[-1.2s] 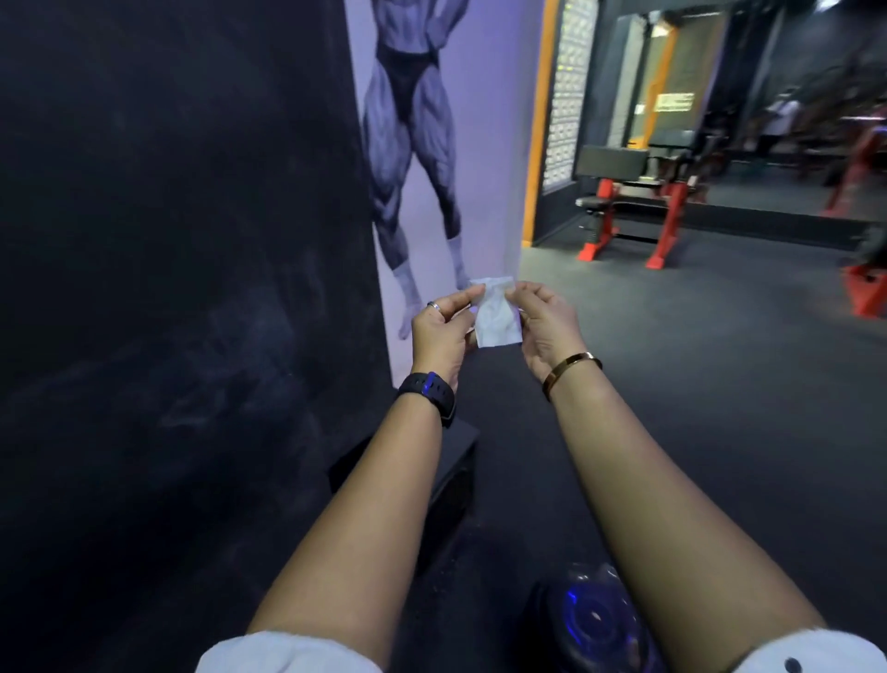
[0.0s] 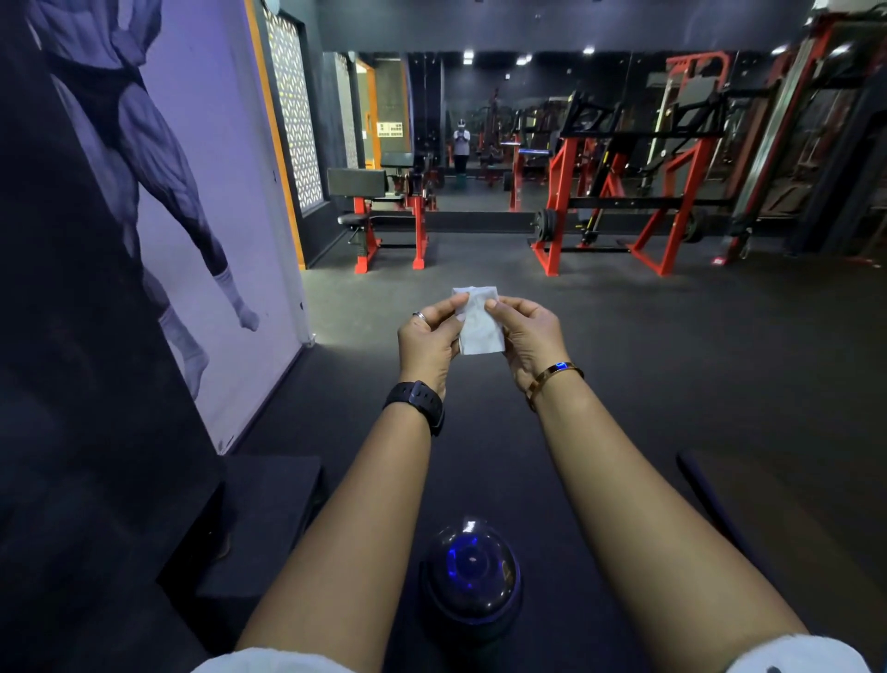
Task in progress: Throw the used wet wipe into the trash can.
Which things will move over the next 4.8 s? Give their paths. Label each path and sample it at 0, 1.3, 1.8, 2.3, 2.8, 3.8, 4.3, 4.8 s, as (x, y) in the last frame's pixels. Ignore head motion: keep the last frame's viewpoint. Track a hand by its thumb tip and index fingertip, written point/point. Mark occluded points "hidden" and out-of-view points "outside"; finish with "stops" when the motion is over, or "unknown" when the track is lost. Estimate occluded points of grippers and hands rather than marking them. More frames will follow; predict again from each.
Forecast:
folded white wet wipe: (478, 321) (451, 277) (450, 278) (453, 283) (461, 289) (473, 306) (477, 389) (474, 479)
left hand: (464, 323)/(467, 302) (438, 278)/(441, 262) (438, 277)/(440, 263) (442, 282)/(444, 268) (450, 287)/(453, 275) (461, 307)/(465, 291) (466, 392)/(471, 379) (465, 479)/(468, 471)
right hand: (485, 308)/(488, 308) (455, 268)/(458, 267) (454, 269)/(457, 269) (458, 275)/(460, 274) (466, 281)/(469, 279) (478, 299)/(481, 298) (480, 386)/(483, 385) (477, 475)/(478, 473)

